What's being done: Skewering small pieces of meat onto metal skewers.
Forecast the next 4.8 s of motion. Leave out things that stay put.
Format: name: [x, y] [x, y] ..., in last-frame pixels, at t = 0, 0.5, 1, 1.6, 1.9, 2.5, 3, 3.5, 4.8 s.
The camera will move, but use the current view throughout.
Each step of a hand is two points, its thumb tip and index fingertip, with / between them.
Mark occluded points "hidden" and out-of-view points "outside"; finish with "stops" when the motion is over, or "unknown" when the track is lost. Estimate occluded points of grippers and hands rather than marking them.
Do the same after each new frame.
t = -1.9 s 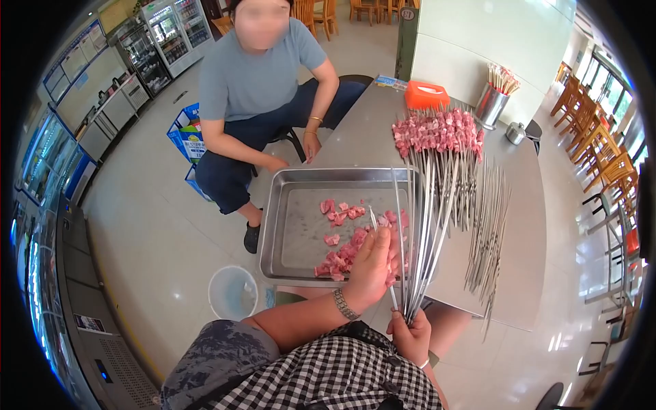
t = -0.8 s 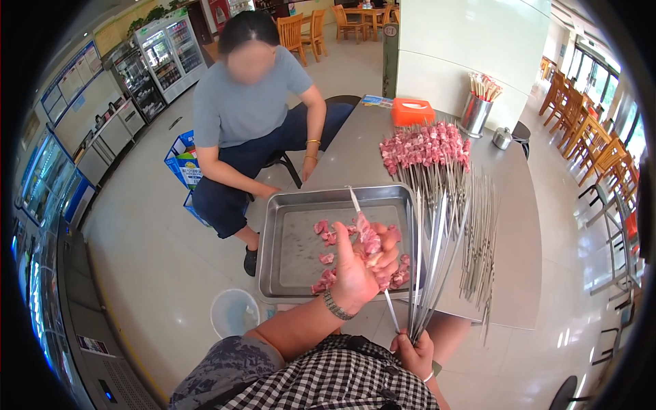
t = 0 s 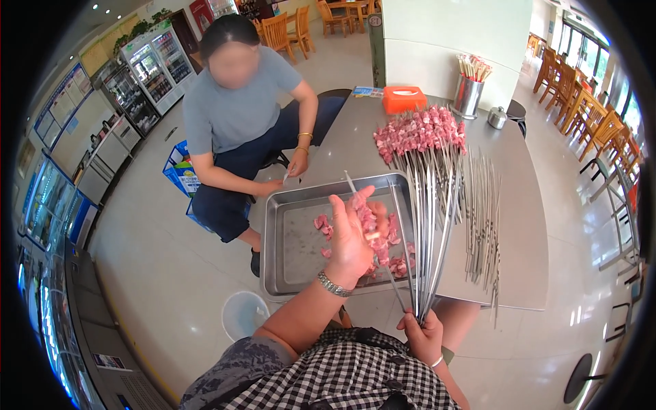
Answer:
bundle of bare metal skewers: [430, 249] [432, 237] [434, 240] [439, 239] [436, 239] [479, 212] [465, 160] [491, 244] [418, 273]
metal skewer loaded with meat: [377, 246] [376, 243] [380, 238] [386, 237] [383, 243] [443, 204] [443, 157] hidden hidden
left hand: [332, 197]/[375, 193] [383, 218]/[360, 188] [380, 221]/[395, 231] [392, 234]/[406, 251] [360, 210]/[384, 205] [345, 217]/[360, 211] [311, 233]/[328, 234] [310, 212]/[311, 207] [334, 208]/[346, 210]
right hand: [408, 316]/[407, 310] [409, 313]/[406, 310] [411, 314]/[408, 311] [412, 310]/[410, 307] [412, 312]/[410, 309] [458, 266]/[455, 265] [453, 182]/[453, 188] [467, 307]/[466, 297] [412, 339]/[413, 334]

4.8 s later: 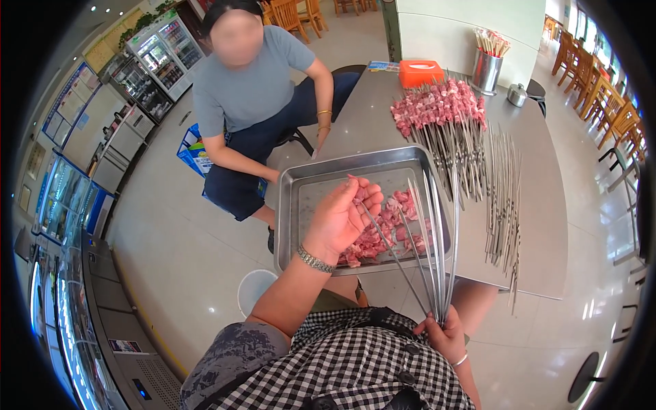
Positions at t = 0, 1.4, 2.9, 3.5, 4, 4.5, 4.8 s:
bundle of bare metal skewers: [438, 251] [435, 247] [487, 231] [475, 233] [449, 241] [451, 244] [443, 249]
flat metal skewer: [395, 258] [398, 263] [457, 259] [441, 257] [417, 250] [419, 256] [410, 255]
small piece of raw meat: [359, 193] [364, 205] [453, 231] [437, 240] [416, 247] [418, 249] [410, 256]
small piece of raw meat: hidden hidden hidden [374, 172] [380, 198] [359, 200] [366, 197]
left hand: [350, 180]/[363, 183] [364, 203]/[379, 214] [343, 160]/[341, 166] [376, 160]/[379, 168] [381, 181]/[383, 186] [354, 200]/[350, 199] [360, 186]/[366, 199]
right hand: [428, 320]/[430, 316] [423, 321]/[422, 311] [458, 297]/[461, 290] [450, 305]/[452, 297] [438, 307]/[438, 302] [440, 307]/[439, 302] [434, 312]/[433, 306]

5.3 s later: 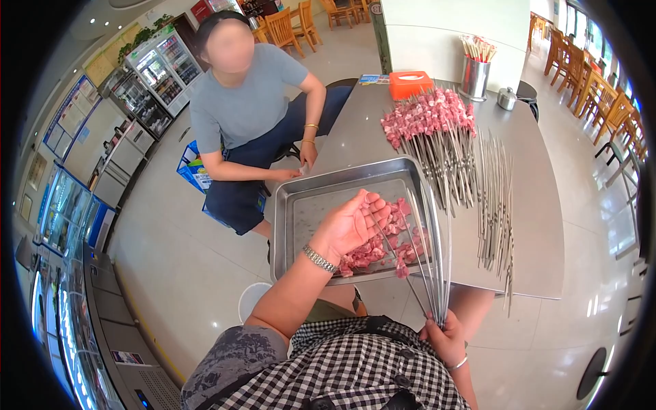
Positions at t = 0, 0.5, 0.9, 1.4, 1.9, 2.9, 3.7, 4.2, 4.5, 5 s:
bundle of bare metal skewers: [435, 256] [434, 255] [432, 253] [428, 253] [429, 243] [407, 250] [391, 231] [425, 235] [425, 241] [430, 239]
flat metal skewer: [400, 264] [399, 263] [393, 266] [391, 265] [393, 254] [383, 252] [379, 252] [375, 252] stops
small piece of raw meat: [401, 270] [402, 271] [396, 270] [392, 268] [394, 258] hidden hidden [387, 257] [389, 263] [393, 264]
small piece of raw meat: [366, 208] [367, 209] [364, 205] [360, 203] [363, 195] hidden hidden [338, 192] [322, 191] [326, 186]
left hand: [360, 191]/[373, 199] [361, 192]/[376, 201] [358, 197]/[371, 203] [356, 198]/[369, 210] [355, 193]/[385, 195] [340, 189]/[350, 195] [320, 198]/[326, 225] [327, 184]/[350, 172] [316, 182]/[327, 193] [311, 171]/[324, 177]
right hand: [428, 322]/[427, 317] [427, 322]/[427, 317] [422, 322]/[421, 317] [417, 321]/[416, 316] [418, 314]/[418, 308] [406, 318]/[403, 309] [416, 301]/[414, 291] [409, 319]/[409, 309] [410, 320]/[410, 313] [416, 319]/[416, 310]

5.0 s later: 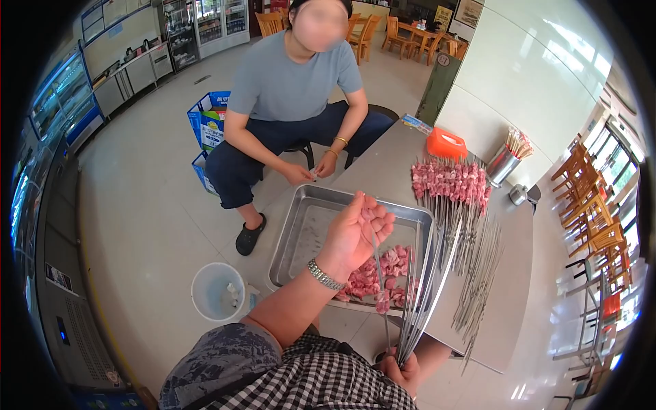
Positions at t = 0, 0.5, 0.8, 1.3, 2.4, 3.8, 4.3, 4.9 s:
flat metal skewer: [381, 287] [383, 287] [385, 286] [383, 287] [381, 287] [392, 295] stops
small piece of raw meat: [367, 213] [376, 221] [380, 220] [374, 217] [365, 218] [388, 225] stops
left hand: [357, 192]/[371, 205] [368, 202]/[381, 221] [373, 206]/[383, 229] [366, 197]/[380, 221] [354, 191]/[370, 210] [390, 226]/[394, 252] [386, 212]/[408, 218] [392, 220]/[395, 240]

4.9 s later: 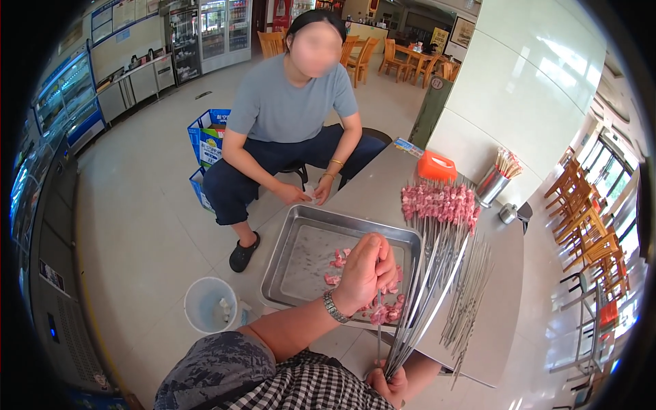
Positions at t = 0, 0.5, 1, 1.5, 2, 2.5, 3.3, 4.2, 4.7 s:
left hand: [378, 238]/[380, 257] [371, 228]/[384, 236] [374, 230]/[380, 244] [382, 242]/[379, 261] [374, 230]/[393, 230] [387, 235]/[383, 254] [393, 241]/[391, 260] [381, 215]/[383, 236] [397, 236]/[392, 256]

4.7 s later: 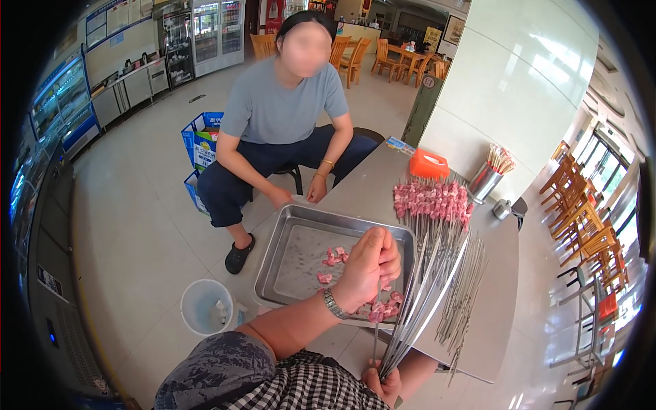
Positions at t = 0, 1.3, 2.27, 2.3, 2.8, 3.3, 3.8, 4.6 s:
bundle of bare metal skewers: [417, 306] [424, 313] [429, 307] [429, 307] [424, 310] [441, 311] [440, 312] [417, 306]
flat metal skewer: [377, 305] [382, 313] [387, 304] [386, 304] [381, 306] [397, 323] [398, 323] [375, 307]
small piece of raw meat: [376, 315] [381, 316] [384, 332] [383, 331] [378, 333] [394, 329] [397, 331] [376, 336]
small piece of raw meat: hidden hidden [389, 248] [387, 248] [396, 268] [404, 286] [404, 287] [374, 295]
small piece of raw meat: hidden hidden hidden hidden hidden hidden [371, 269] [370, 241]
left hand: [385, 232]/[381, 252] [388, 240]/[388, 263] [372, 226]/[395, 232] [375, 227]/[400, 234] [377, 234]/[370, 252] [407, 271]/[415, 288] [377, 258]/[385, 256] [365, 231]/[374, 234]
right hand: [371, 371]/[375, 362] [370, 373]/[376, 365] [377, 368]/[382, 358] [377, 368]/[381, 358] [371, 369]/[373, 361] [383, 368]/[386, 359] [389, 369]/[392, 360] [376, 373]/[378, 364]

